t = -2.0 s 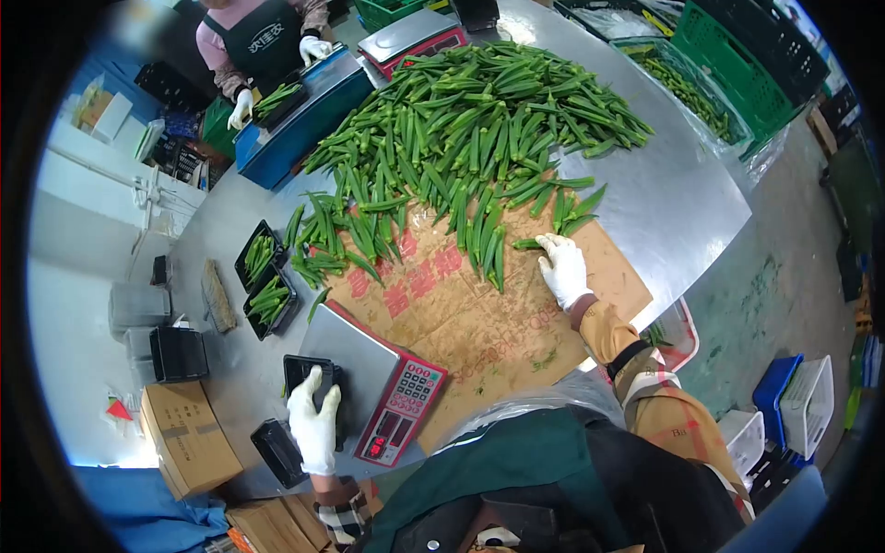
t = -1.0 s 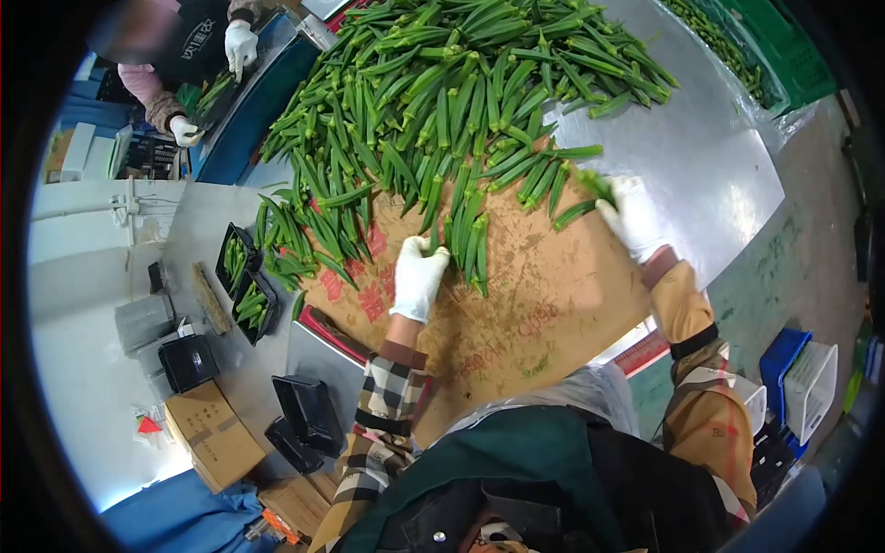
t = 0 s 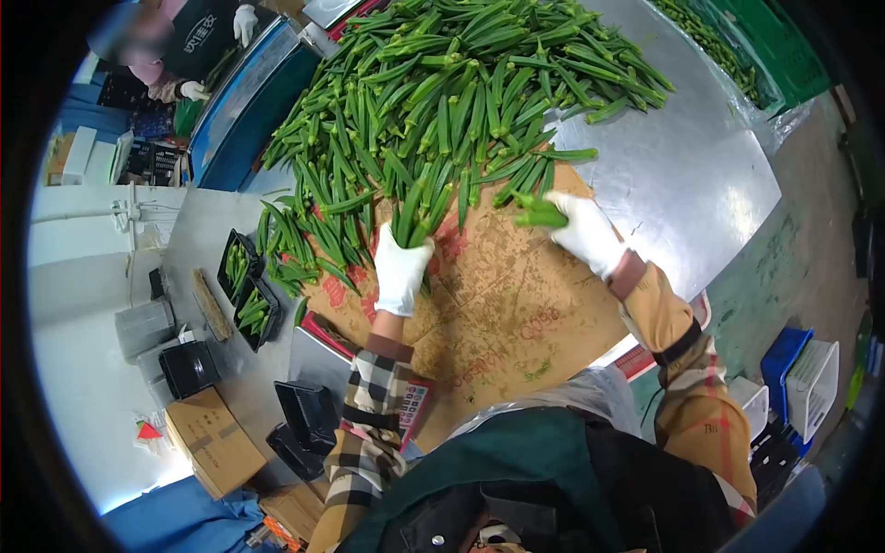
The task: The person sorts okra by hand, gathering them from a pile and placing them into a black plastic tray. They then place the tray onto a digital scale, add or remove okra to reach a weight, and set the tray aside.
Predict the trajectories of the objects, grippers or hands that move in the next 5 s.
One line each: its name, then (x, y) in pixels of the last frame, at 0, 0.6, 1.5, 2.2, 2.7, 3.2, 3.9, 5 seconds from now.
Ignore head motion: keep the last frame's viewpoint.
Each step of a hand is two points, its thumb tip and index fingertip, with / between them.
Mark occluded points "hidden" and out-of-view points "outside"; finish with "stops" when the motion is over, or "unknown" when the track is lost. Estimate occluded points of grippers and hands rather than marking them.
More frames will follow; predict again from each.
black plastic tray: (307, 416) (307, 416) (307, 416) (307, 416) (307, 416) (307, 416) (307, 416) (273, 334)
bunch of okra: (412, 221) (429, 211) (504, 378) (454, 347) (453, 389) (307, 420) (303, 429) (272, 336)
bunch of okra: (539, 213) (474, 212) (545, 281) (444, 348) (447, 332) hidden hidden hidden
left hand: (428, 236)/(409, 220) (442, 231)/(434, 216) (505, 423)/(505, 382) (464, 403)/(447, 377) (445, 426)/(433, 405) (279, 444)/(277, 423) (262, 473)/(269, 457) (258, 358)/(264, 356)
right hand: (548, 229)/(536, 202) (495, 203)/(484, 195) (506, 292)/(511, 273) (435, 378)/(430, 345) (430, 336)/(431, 323) (299, 442)/(292, 414) (466, 335)/(465, 327) (468, 332)/(466, 332)

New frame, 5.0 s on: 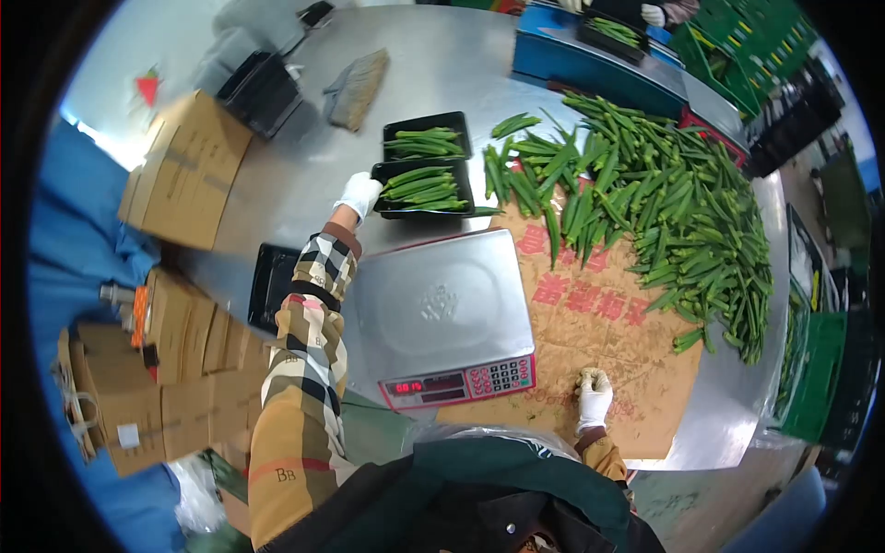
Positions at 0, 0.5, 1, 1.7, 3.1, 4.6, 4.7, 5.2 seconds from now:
black plastic tray: (423, 189) (442, 130) stops
black plastic tray: (277, 286) (277, 286) (282, 286) (406, 320) (398, 310) stops
bunch of okra: (423, 189) (444, 128) stops
left hand: (380, 184)/(381, 188) (346, 185)/(322, 169) (298, 286)/(303, 286) (490, 322)/(483, 274) (632, 348)/(639, 310) (582, 406)/(586, 381) (584, 405)/(589, 381) (573, 379)/(569, 347)
right hand: (584, 373)/(583, 372) (584, 374)/(584, 374) (585, 374)/(585, 373) (676, 354)/(675, 349) (669, 372)/(696, 350) (664, 393)/(661, 379) (677, 402)/(670, 385) (680, 399)/(684, 392)

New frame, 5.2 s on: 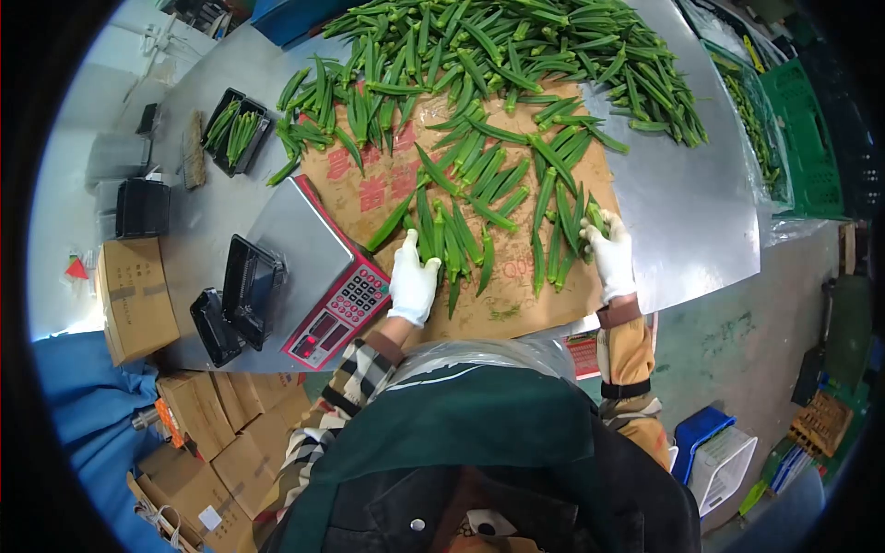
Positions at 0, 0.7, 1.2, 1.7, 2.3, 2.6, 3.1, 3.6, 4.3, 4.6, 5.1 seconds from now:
black plastic tray: (253, 290) (253, 290) (253, 290) (253, 290) (253, 290) (253, 290) (253, 290) (253, 290) (253, 290) (253, 290) (298, 274)
bunch of okra: (434, 232) (439, 224) (455, 265) (414, 282) (477, 236) (475, 244) (454, 255) (347, 262) (278, 292) stops
bunch of okra: (595, 218) (526, 250) (593, 244) (602, 261) (609, 213) (601, 227) (522, 264) hidden hidden hidden hidden
left hand: (433, 263)/(409, 234) (451, 239)/(433, 223) (457, 278)/(444, 267) (423, 292)/(429, 279) (479, 254)/(464, 235) (471, 260)/(461, 246) (468, 276)/(473, 243) (354, 299)/(333, 232) (204, 311)/(196, 291) (209, 332)/(202, 325) (265, 306)/(246, 286)
right hand: (586, 222)/(591, 212) (526, 264)/(539, 243) (578, 257)/(591, 248) (593, 271)/(599, 255) (599, 226)/(618, 208) (588, 237)/(591, 223) (510, 269)/(501, 258) (346, 260)/(347, 243) (410, 251)/(415, 233) (517, 275)/(546, 250) (394, 263)/(395, 236)

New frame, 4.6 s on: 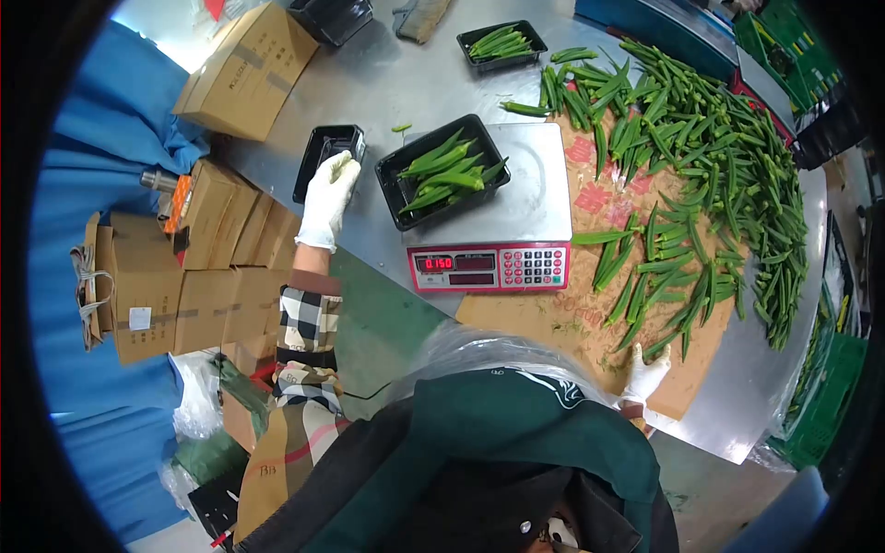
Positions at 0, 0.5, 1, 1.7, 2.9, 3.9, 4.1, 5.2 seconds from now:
black plastic tray: (442, 171) (509, 206) (501, 204) (500, 206) (503, 202) (497, 59) stops
bunch of okra: (445, 173) (445, 173) (445, 173) (445, 173) (501, 203) (498, 58) stops
left hand: (357, 168)/(348, 155) (455, 202)/(447, 168) (445, 198)/(435, 171) (395, 192)/(379, 174) (450, 189)/(446, 179) (438, 52)/(425, 50) (376, 93)/(356, 83) (323, 159)/(322, 157)
right hand: (636, 346)/(666, 344) (632, 282)/(648, 265) (608, 279)/(628, 268) (617, 253)/(623, 246) (604, 296)/(607, 301) (602, 299)/(608, 307) (608, 300)/(611, 306) (660, 339)/(656, 341)

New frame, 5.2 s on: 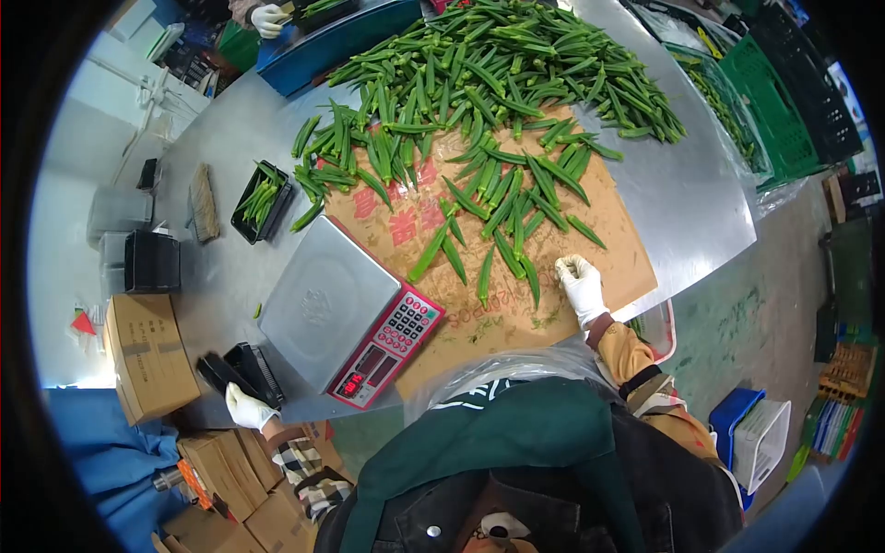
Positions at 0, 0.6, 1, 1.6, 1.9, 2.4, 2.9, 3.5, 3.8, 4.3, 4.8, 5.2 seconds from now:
black plastic tray: (228, 379) (311, 331) stops
bunch of okra: hidden (436, 240) (450, 244) (452, 206) (462, 225) (462, 248) (448, 238) (460, 184) (464, 189) (517, 268) (515, 278) (473, 297)
bunch of okra: hidden (548, 177) (540, 173) (541, 201) (579, 221) (507, 219) (510, 259) (531, 202) (558, 194) (565, 206) (562, 239) (667, 287)
left hand: (231, 384)/(231, 383) (419, 277)/(408, 250) (447, 245)/(434, 231) (471, 207)/(473, 199) (508, 211)/(495, 196) (501, 272)/(486, 254) (461, 248)/(441, 242) (467, 190)/(454, 173) (467, 198)/(456, 180) (504, 278)/(512, 253) (512, 292)/(512, 263) (481, 275)/(491, 262)
right hand: (558, 262)/(558, 266) (562, 184)/(566, 166) (538, 186)/(550, 170) (549, 219)/(556, 192) (586, 236)/(594, 217) (511, 235)/(525, 212) (525, 278)/(534, 250) (532, 224)/(544, 198) (551, 215)/(566, 192) (558, 215)/(556, 200) (556, 249)/(550, 231) (661, 309)/(657, 289)

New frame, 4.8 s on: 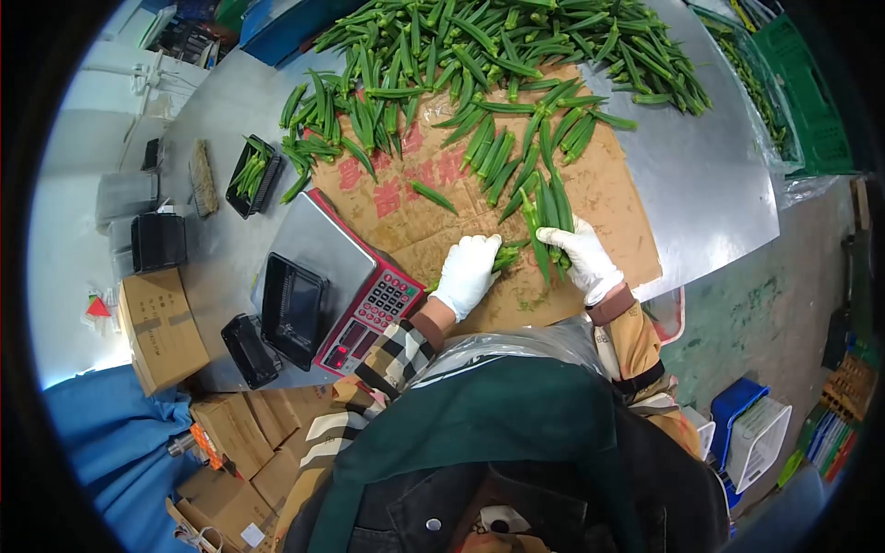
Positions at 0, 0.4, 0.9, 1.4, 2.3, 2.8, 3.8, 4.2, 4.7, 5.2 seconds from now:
black plastic tray: (295, 310) (295, 310) (295, 310) (295, 310) (295, 310) (276, 320) (249, 348) (249, 348) (249, 348) (241, 260)
bunch of okra: (501, 257) (443, 288) (396, 279) (263, 335) (272, 325) (272, 325) (272, 325) (272, 325) (272, 325) (258, 255)
bunch of okra: (549, 221) (670, 284) hidden hidden hidden hidden hidden hidden hidden hidden
left hand: (496, 272)/(497, 241) (446, 265)/(465, 246) (382, 259)/(398, 241) (229, 296)/(259, 281) (265, 351)/(270, 346) (274, 336)/(264, 338) (284, 290)/(279, 283) (220, 303)/(216, 298) (254, 326)/(233, 319) (236, 281)/(243, 281)
right hand: (540, 235)/(536, 212) (659, 309)/(658, 285) (405, 291)/(416, 235) (256, 349)/(286, 299) (471, 270)/(468, 262) (471, 270)/(468, 263) (471, 267)/(467, 264) (449, 286)/(443, 277) (443, 283)/(439, 274) (443, 280)/(440, 270)

